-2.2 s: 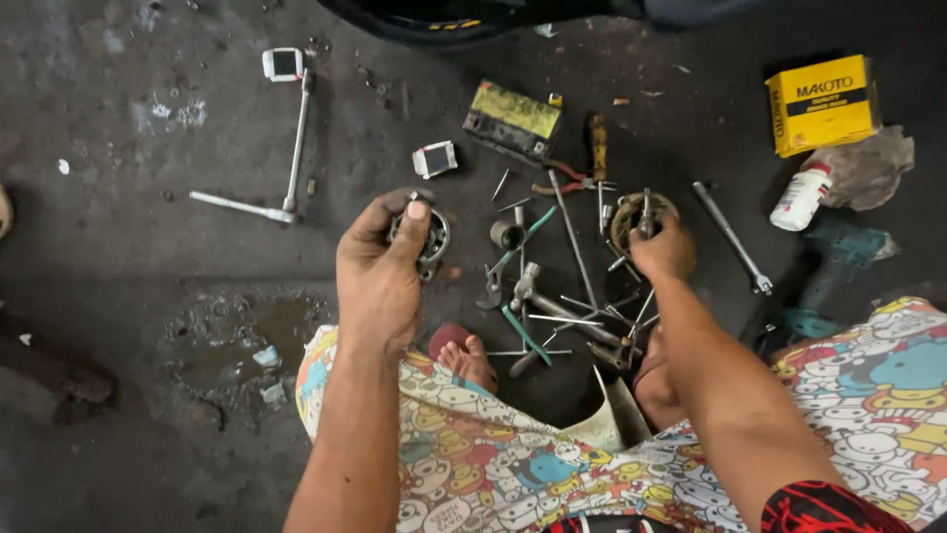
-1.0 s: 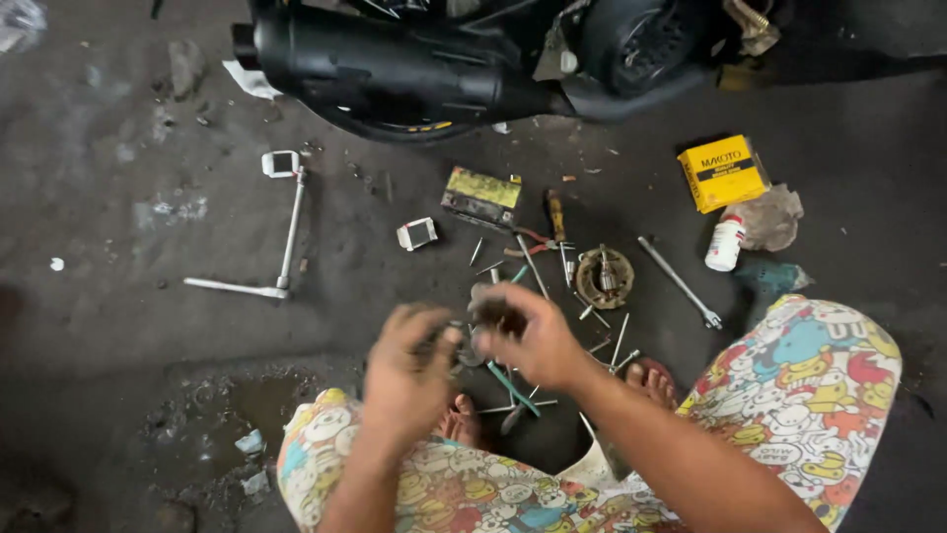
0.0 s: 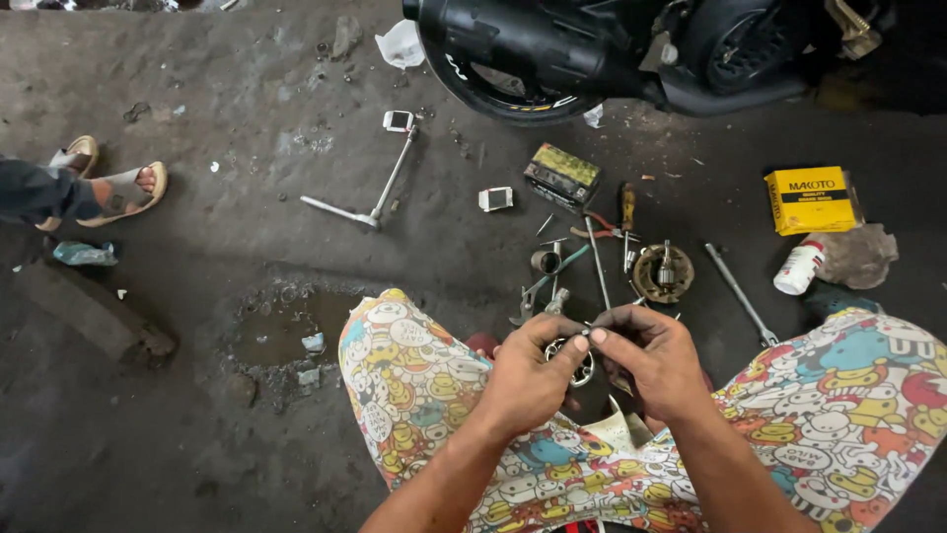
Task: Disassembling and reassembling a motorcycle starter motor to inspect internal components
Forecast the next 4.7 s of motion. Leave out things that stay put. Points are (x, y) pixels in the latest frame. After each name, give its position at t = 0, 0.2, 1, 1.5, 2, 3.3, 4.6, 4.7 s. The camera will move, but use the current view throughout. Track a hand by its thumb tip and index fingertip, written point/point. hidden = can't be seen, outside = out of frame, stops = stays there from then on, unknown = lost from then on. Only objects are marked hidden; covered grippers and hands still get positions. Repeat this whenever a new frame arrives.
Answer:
round metal starter motor end cap (brush holder): (570, 360) (570, 359) (513, 223) (509, 215) (522, 236) (540, 292) stops
long silver screwdriver shaft: (588, 339) (588, 339) (588, 339) (592, 347) (667, 162) (622, 215) stops
left hand: (583, 339)/(587, 337) (581, 333)/(588, 328) (513, 205)/(522, 202) (509, 198)/(516, 197) (532, 216)/(535, 218) (545, 277)/(551, 269) stops
right hand: (595, 334)/(597, 331) (603, 330)/(609, 319) (620, 326)/(625, 318) (608, 350)/(616, 355) (635, 229)/(626, 221) (577, 246)/(585, 244) stops

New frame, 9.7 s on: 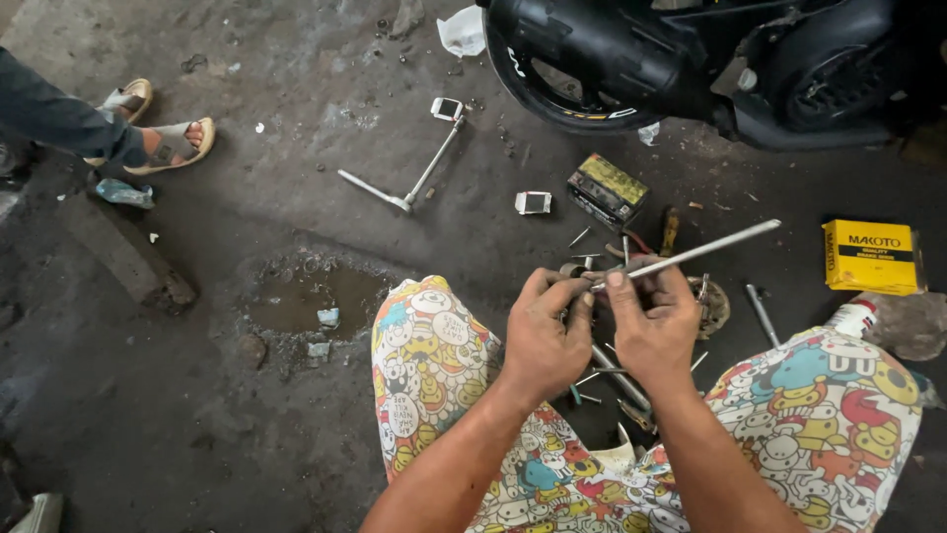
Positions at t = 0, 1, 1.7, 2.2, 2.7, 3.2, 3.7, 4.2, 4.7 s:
long silver screwdriver shaft: (687, 255) (694, 254) (685, 255) (690, 253) (685, 256) (692, 258) (684, 257) (697, 257) (657, 325)
right hand: (617, 272)/(624, 270) (629, 268)/(634, 269) (621, 272)/(626, 269) (632, 268)/(633, 270) (621, 275)/(623, 274) (629, 266)/(631, 267) (614, 269)/(619, 267) (626, 264)/(632, 261) (593, 298)/(610, 268)

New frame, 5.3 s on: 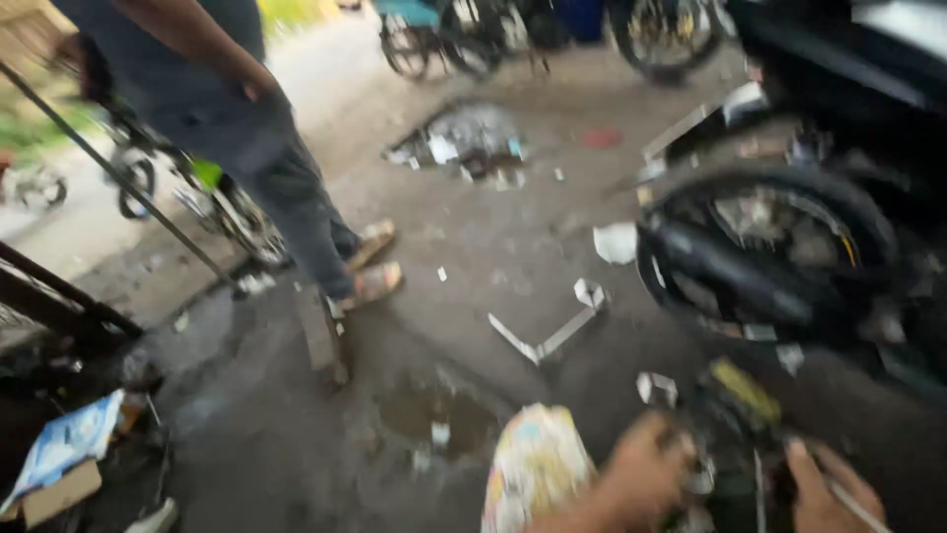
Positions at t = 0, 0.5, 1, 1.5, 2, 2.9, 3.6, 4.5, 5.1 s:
round metal starter motor end cap (brush holder): (684, 462) (698, 443) (714, 450) (703, 446) (695, 438) (701, 442) stops
long silver screwdriver shaft: (849, 500) outside (883, 522) (892, 514) (849, 500) (847, 492) (847, 497) stops
left hand: (696, 446)/(698, 434) (696, 456)/(692, 446) (721, 473)/(722, 457) (712, 469)/(714, 458) (712, 462)/(715, 453) (717, 466)/(719, 457) stops
right hand: (798, 440)/(798, 454) (803, 471)/(804, 463) (776, 471)/(772, 472) (802, 469)/(788, 479) (748, 462)/(750, 474) (762, 463)/(745, 468) (768, 470)/(762, 480) stops

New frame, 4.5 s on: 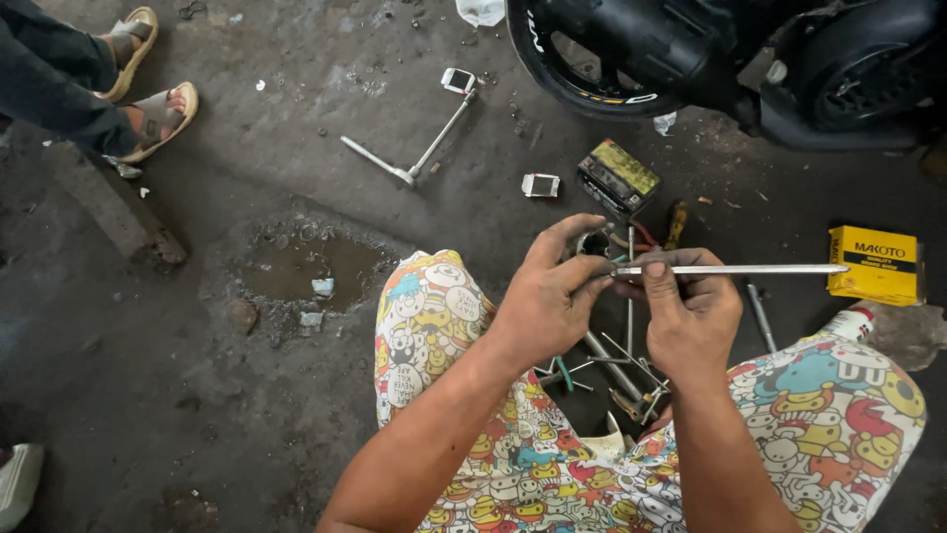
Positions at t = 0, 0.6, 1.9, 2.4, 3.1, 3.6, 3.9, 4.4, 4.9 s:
right hand: (658, 259)/(649, 268) (661, 261)/(651, 270) (650, 265)/(645, 271) (647, 263)/(640, 271) (649, 261)/(647, 268) (629, 262)/(634, 268) (634, 263)/(636, 267) (638, 262)/(639, 266) (642, 259)/(640, 268)

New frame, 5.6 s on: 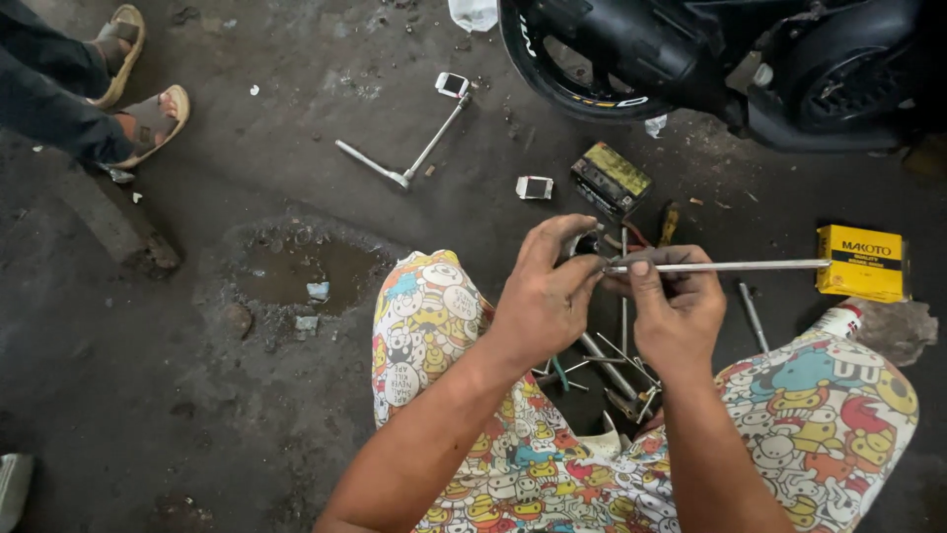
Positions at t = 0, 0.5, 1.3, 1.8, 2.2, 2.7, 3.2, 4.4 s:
round metal starter motor end cap (brush holder): (584, 247) (585, 245) (585, 245) (584, 261) (597, 308) (606, 342) (594, 326) (540, 210)
long silver screwdriver shaft: (718, 266) (716, 272) (722, 277) (773, 275) (815, 332) (808, 395) (770, 366) (846, 274)
left hand: (602, 267)/(604, 261) (600, 264)/(604, 258) (602, 265)/(603, 259) (597, 279)/(597, 265) (615, 336)/(607, 324) (613, 370)/(621, 359) (605, 364)/(619, 355) (554, 198)/(556, 190)
right hand: (643, 259)/(643, 267) (631, 258)/(635, 266) (640, 261)/(638, 265) (690, 255)/(696, 261) (748, 301)/(744, 292) (690, 366)/(695, 349) (654, 360)/(649, 342) (769, 289)/(788, 283)

